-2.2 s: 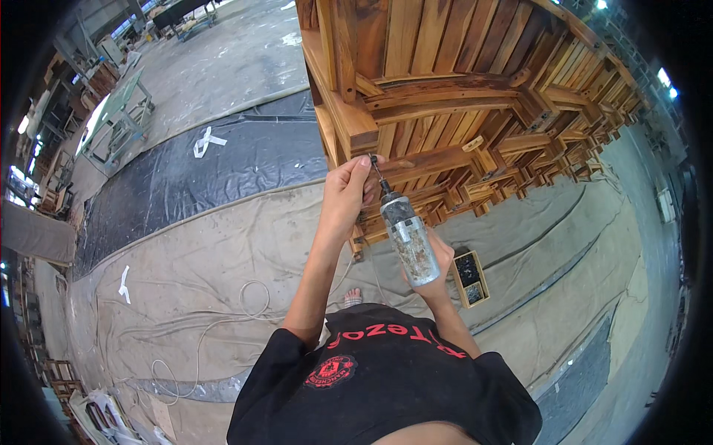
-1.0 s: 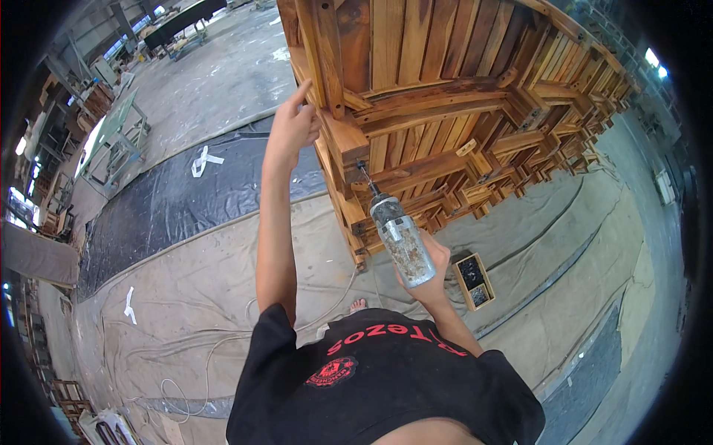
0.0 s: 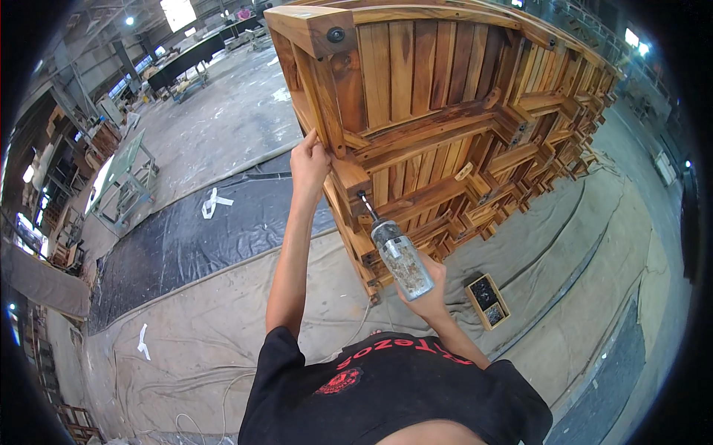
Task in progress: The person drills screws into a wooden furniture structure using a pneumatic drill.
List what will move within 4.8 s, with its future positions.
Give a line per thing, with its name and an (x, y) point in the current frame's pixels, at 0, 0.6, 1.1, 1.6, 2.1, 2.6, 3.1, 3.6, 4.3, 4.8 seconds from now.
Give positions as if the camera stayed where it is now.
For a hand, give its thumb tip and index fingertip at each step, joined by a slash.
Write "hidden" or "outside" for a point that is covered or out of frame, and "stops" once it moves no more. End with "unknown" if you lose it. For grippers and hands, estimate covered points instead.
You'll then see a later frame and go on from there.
silver pneumatic drill: (400, 258) (399, 256) (399, 255) (400, 256) (419, 289) (422, 290) (424, 292) (426, 302) (423, 306) (419, 301)
handful of black plastic foot pads and screws: hidden hidden hidden hidden (338, 301) (356, 300) (365, 295) (362, 293) (370, 282) (377, 269)
left hand: (318, 146)/(326, 127) (318, 144)/(323, 124) (318, 145)/(322, 124) (316, 147)/(319, 129) (335, 288)/(338, 276) (350, 282)/(357, 273) (363, 276)/(371, 269) (361, 278)/(369, 270) (367, 260)/(373, 268) (371, 242)/(374, 250)
right hand: (399, 276)/(401, 259) (397, 273)/(399, 254) (397, 272)/(399, 255) (401, 271)/(405, 254) (416, 314)/(416, 303) (420, 315)/(416, 304) (420, 315)/(417, 303) (422, 328)/(422, 313) (424, 325)/(423, 306) (422, 312)/(430, 302)

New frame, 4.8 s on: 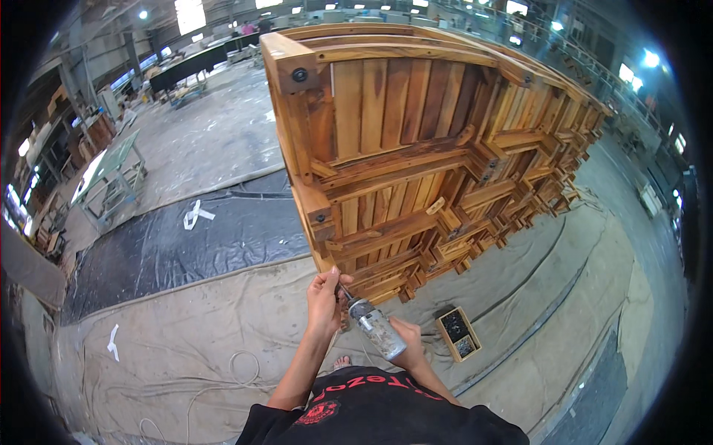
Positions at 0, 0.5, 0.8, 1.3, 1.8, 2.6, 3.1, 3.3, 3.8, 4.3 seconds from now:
silver pneumatic drill: (375, 328) (376, 333) (389, 327) (397, 326) (395, 329) (385, 335) (381, 336) (380, 335) (357, 319) (361, 312)
handful of black plastic foot pads and screws: (336, 294) (341, 290) (349, 288) (348, 313) (339, 309) (326, 292) (321, 298) (317, 299) (302, 284) (323, 274)
left hand: (333, 268)/(336, 276) (338, 268)/(344, 276) (348, 266)/(360, 266) (348, 294)/(360, 296) (336, 289)/(352, 293) (322, 271)/(337, 274) (326, 273)/(335, 284) (327, 276)/(334, 286) (313, 263)/(317, 272) (329, 254)/(336, 264)
right hand: (378, 339)/(386, 330) (378, 340)/(386, 330) (384, 335)/(390, 325) (388, 340)/(394, 324) (386, 345)/(394, 329) (379, 350)/(385, 333) (375, 348)/(377, 332) (373, 348)/(375, 332) (358, 335)/(361, 314) (359, 330)/(366, 314)

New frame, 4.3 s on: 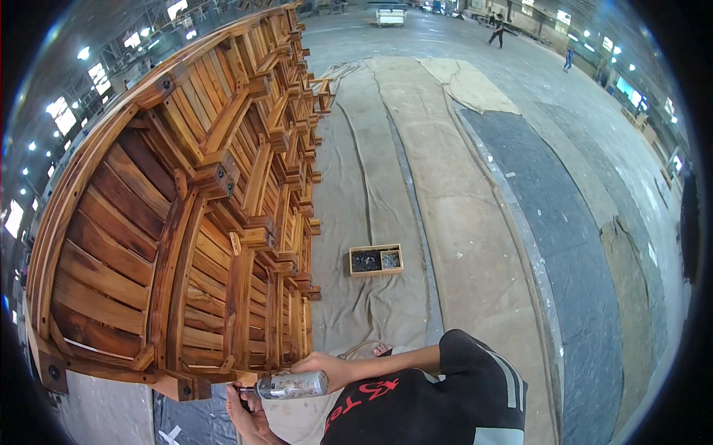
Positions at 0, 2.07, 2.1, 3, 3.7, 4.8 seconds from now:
silver pneumatic drill: (292, 386) (280, 388) (281, 388) hidden (275, 386) (276, 380)
left hand: (226, 387)/(238, 384) (197, 387)/(173, 376) (198, 385)/(174, 376) (200, 385)/(172, 377) (201, 386)/(175, 378) (202, 387)/(179, 379)
right hand: (309, 394)/(296, 383) (288, 396)/(281, 387) (288, 396)/(280, 387) unknown

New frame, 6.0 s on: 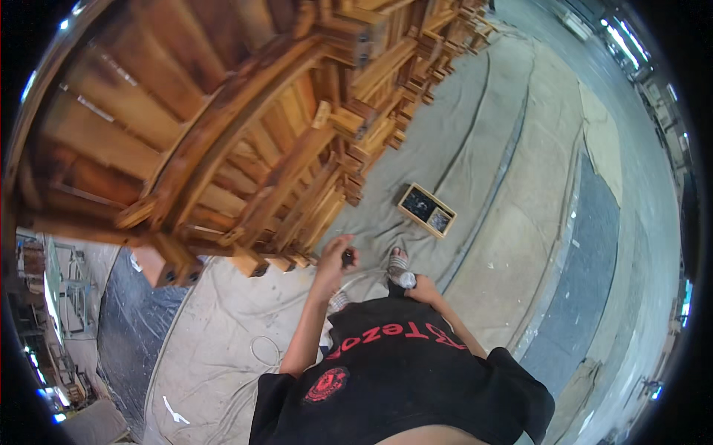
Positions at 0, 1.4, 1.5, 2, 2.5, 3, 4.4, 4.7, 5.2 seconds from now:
silver pneumatic drill: (405, 280) (440, 133) (443, 121) (437, 114) (448, 115) (452, 112) (462, 117) (460, 116) (458, 104)
handful of black plastic foot pads and screws: (348, 258) (397, 136) (400, 128) hidden hidden hidden (417, 111) (417, 115) (415, 89)
left hand: (344, 242)/(353, 243) (391, 118)/(396, 122) (390, 112)/(395, 116) (381, 129)/(395, 136) (394, 121)/(403, 126) (416, 81)/(420, 77) (399, 91)/(408, 96) (405, 92)/(411, 98) (408, 64)/(415, 69)
right hand: (406, 294)/(410, 281) (450, 148)/(443, 137) (451, 138)/(444, 127) (449, 128)/(441, 126) (460, 132)/(451, 127) (459, 133)/(453, 126) (470, 134)/(460, 120) (469, 132)/(460, 118) (464, 127)/(456, 113)

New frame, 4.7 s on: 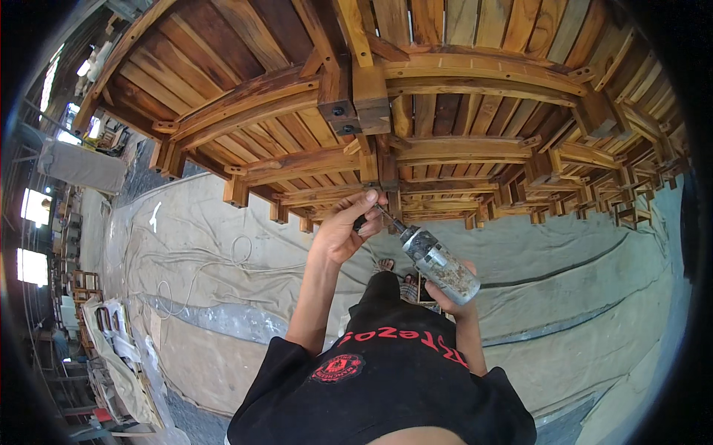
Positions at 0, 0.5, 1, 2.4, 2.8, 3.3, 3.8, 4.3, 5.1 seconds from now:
silver pneumatic drill: (439, 265) (453, 254) (467, 189) (539, 27) (559, 26) (568, 29) (547, 27) stops
handful of black plastic foot pads and screws: (359, 222) (371, 200) hidden (392, 37) outside outside stops
black round foot pad with screw: hidden hidden (406, 54) outside outside outside outside stops
left hand: (370, 193)/(381, 204) (392, 170)/(403, 180) (380, 47)/(416, 56) outside outside outside outside outside outside
right hand: (429, 286)/(433, 267) (432, 277)/(438, 259) (441, 210)/(452, 177) (469, 117)/(492, 65) (486, 122)/(494, 60) (491, 125)/(500, 61) (473, 132)/(501, 62) unknown

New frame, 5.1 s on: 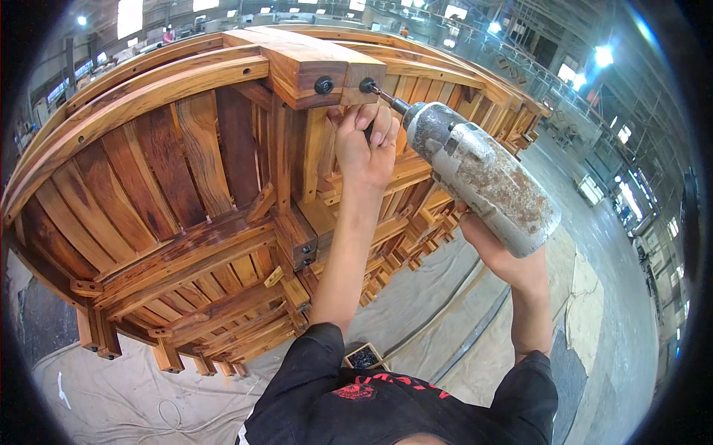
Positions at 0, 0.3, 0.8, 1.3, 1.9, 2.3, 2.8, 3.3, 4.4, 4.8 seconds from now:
silver pneumatic drill: (481, 176) (485, 170) (479, 167) (479, 214) (409, 312) (400, 323) (396, 327) (393, 329) (407, 322) (409, 322)
handful of black plastic foot pads and screws: (369, 131) (367, 131) (366, 131) (351, 245) (341, 323) (342, 323) (332, 329) (327, 317) hidden hidden
left hand: (355, 101)/(355, 119) (355, 103)/(356, 120) (351, 101)/(353, 119) (371, 184)/(377, 172) (340, 312)/(347, 304) (336, 308)/(345, 303) (328, 310)/(337, 307) (320, 293)/(332, 299) (355, 274)/(367, 278) (351, 284)/(364, 288)
right hand: (470, 218)/(471, 194) (471, 216)/(470, 194) (462, 217)/(472, 185) (457, 262)/(464, 224) (405, 337)/(401, 319) (398, 347)/(395, 331) (394, 349)/(390, 336) (388, 353)/(387, 337) (394, 346)/(391, 331) (395, 345)/(393, 327)

